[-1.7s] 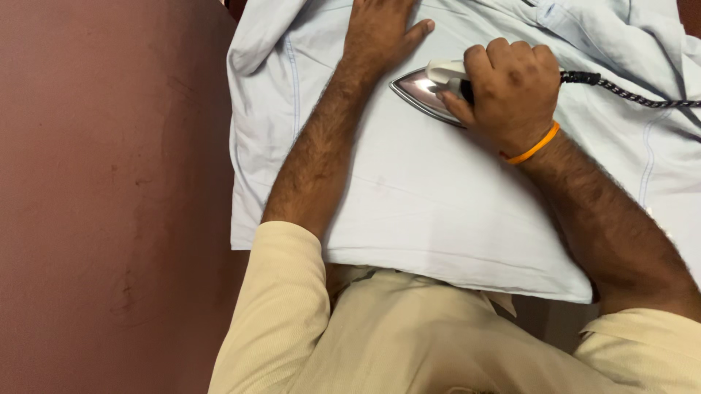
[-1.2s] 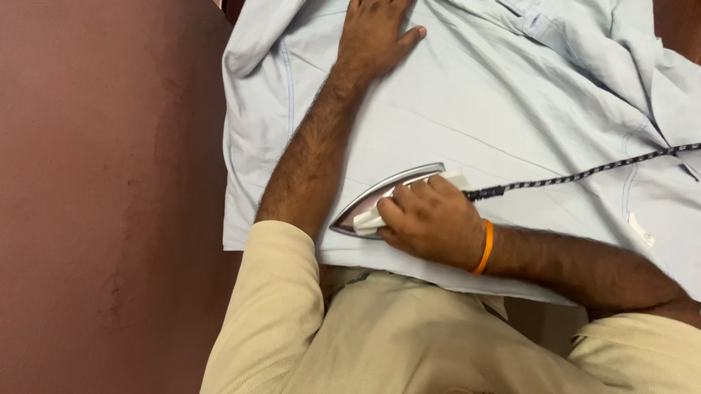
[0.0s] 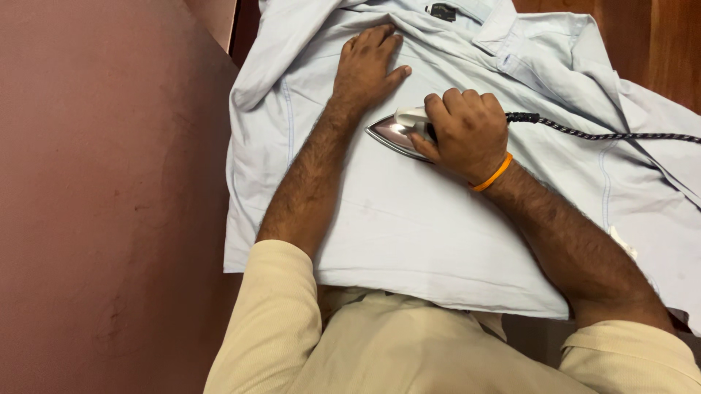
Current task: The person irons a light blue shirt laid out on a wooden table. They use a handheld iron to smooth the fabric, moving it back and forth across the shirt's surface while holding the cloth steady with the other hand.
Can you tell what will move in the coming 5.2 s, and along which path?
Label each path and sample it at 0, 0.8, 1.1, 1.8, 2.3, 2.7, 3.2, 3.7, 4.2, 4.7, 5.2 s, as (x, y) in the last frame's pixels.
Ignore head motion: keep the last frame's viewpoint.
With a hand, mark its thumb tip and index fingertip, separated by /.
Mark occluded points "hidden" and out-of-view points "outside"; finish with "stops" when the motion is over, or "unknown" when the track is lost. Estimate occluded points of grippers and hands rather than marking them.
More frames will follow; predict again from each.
white and chrome clothes iron: (432, 134) (432, 135) (432, 135) (432, 134) (431, 134) (431, 134) (432, 133) (431, 134) (432, 134) (432, 135) (398, 243)
right hand: (412, 137)/(433, 106) (412, 135)/(433, 105) (413, 136)/(432, 104) (412, 136)/(433, 105) (412, 137)/(432, 105) (412, 137)/(433, 104) (413, 137)/(432, 105) (412, 137)/(432, 105) (413, 136)/(433, 105) (412, 137)/(432, 108) (389, 270)/(392, 244)

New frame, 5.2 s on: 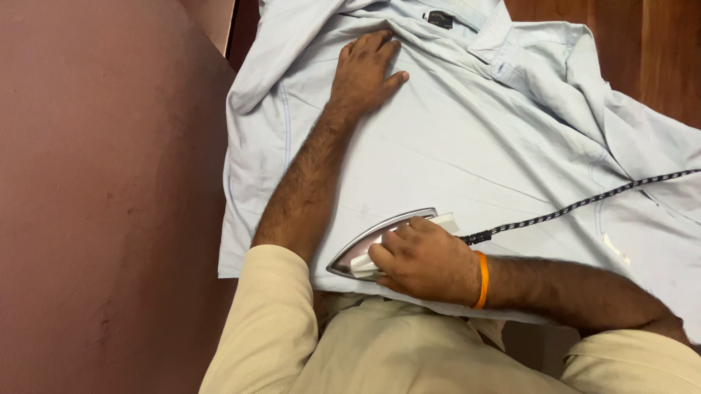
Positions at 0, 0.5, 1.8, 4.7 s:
white and chrome clothes iron: (394, 247) (444, 105) (430, 118) (417, 166)
left hand: (406, 77)/(396, 41) (407, 76)/(397, 41) (405, 76)/(397, 42) (393, 42)/(389, 48)
right hand: (384, 275)/(387, 249) (427, 117)/(454, 59) (420, 125)/(449, 78) (401, 185)/(430, 153)

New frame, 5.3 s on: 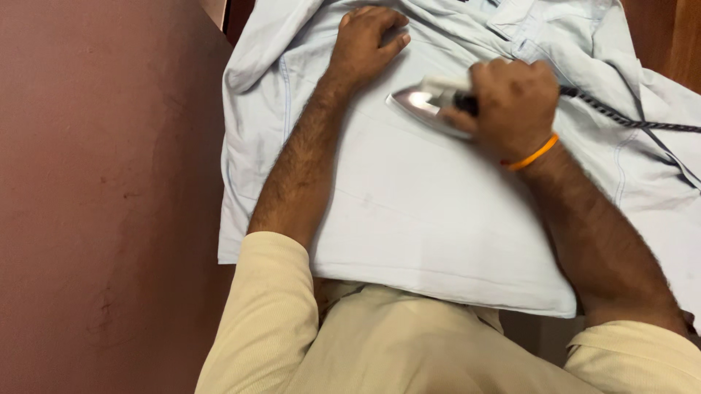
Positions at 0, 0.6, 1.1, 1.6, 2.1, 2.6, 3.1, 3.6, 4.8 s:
white and chrome clothes iron: (460, 106) (431, 177) (444, 126) (433, 146) (418, 165) (475, 90) (406, 219) (444, 98) (442, 103)
right hand: (440, 118)/(485, 96) (421, 202)/(437, 176) (427, 135)/(457, 111) (414, 164)/(437, 142) (403, 181)/(414, 145) (456, 100)/(486, 69) (400, 244)/(397, 217) (431, 109)/(453, 55) (428, 113)/(448, 61)

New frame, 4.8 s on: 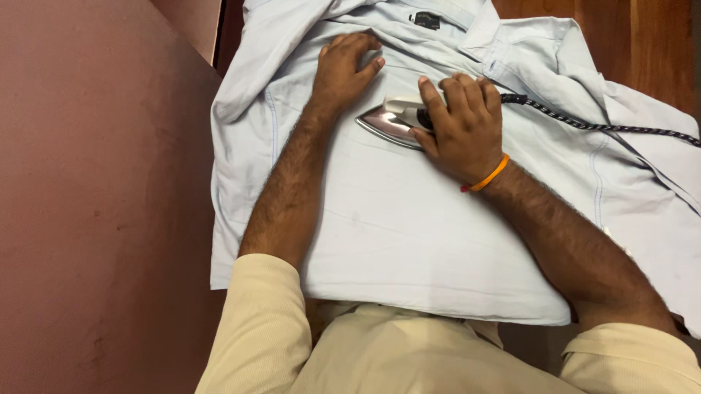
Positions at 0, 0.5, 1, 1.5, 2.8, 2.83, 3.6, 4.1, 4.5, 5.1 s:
white and chrome clothes iron: (419, 123) (393, 217) (405, 160) (435, 121) (429, 164) (429, 164) (429, 164) (428, 164) (426, 165) (403, 204)
right hand: (408, 132)/(422, 83) (384, 241)/(386, 212) (391, 170)/(397, 131) (421, 126)/(435, 80) (423, 174)/(426, 123) (424, 174)/(426, 124) (422, 173)/(425, 124) (421, 174)/(426, 125) (421, 172)/(427, 128) (399, 218)/(406, 187)

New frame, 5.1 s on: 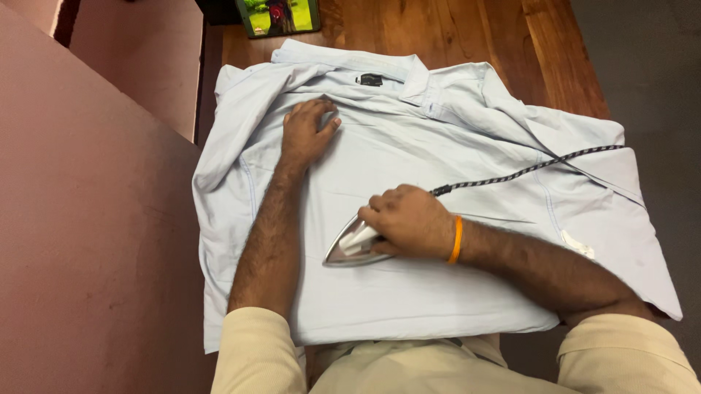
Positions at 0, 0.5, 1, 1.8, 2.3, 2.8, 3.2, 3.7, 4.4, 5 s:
white and chrome clothes iron: (375, 235) (378, 211) (405, 142) (378, 227) (374, 212) (395, 154) (365, 242) (403, 139) (390, 206) (399, 175)
left hand: (338, 122)/(334, 109) (339, 122)/(333, 108) (340, 121)/(335, 108) (339, 120)/(334, 105) (317, 116)/(326, 103) (331, 121)/(338, 116) (338, 120)/(337, 115) (346, 127)/(342, 114) (352, 135)/(342, 109) (351, 135)/(342, 110)
right hand: (374, 249)/(375, 219) (368, 223)/(369, 191) (396, 148)/(413, 120) (382, 197)/(432, 95) (358, 223)/(353, 181) (382, 165)/(399, 139) (360, 259)/(359, 237) (390, 149)/(410, 119) (378, 222)/(404, 199) (385, 185)/(415, 165)

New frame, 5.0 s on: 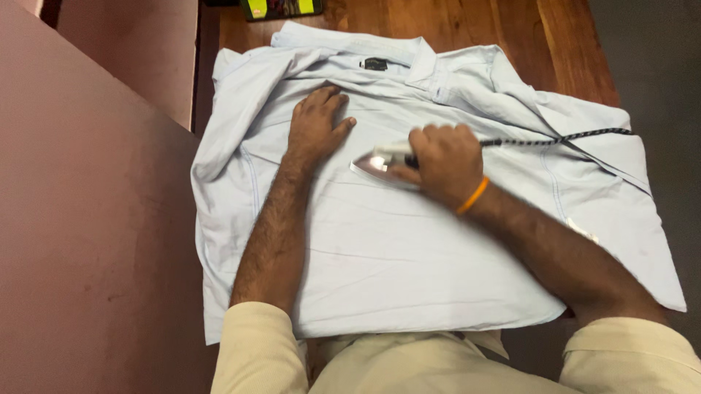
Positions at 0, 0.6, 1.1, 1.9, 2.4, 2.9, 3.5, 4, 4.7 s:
white and chrome clothes iron: (405, 163) (403, 171) (423, 150) (423, 150) (423, 150) (420, 135) (370, 260) (403, 147) (403, 145)
right hand: (389, 174)/(421, 154) (387, 182)/(417, 158) (417, 122)/(443, 65) (381, 226)/(377, 192) (378, 233)/(369, 196) (393, 130)/(425, 109) (368, 284)/(365, 254) (387, 154)/(408, 128) (391, 151)/(412, 129)

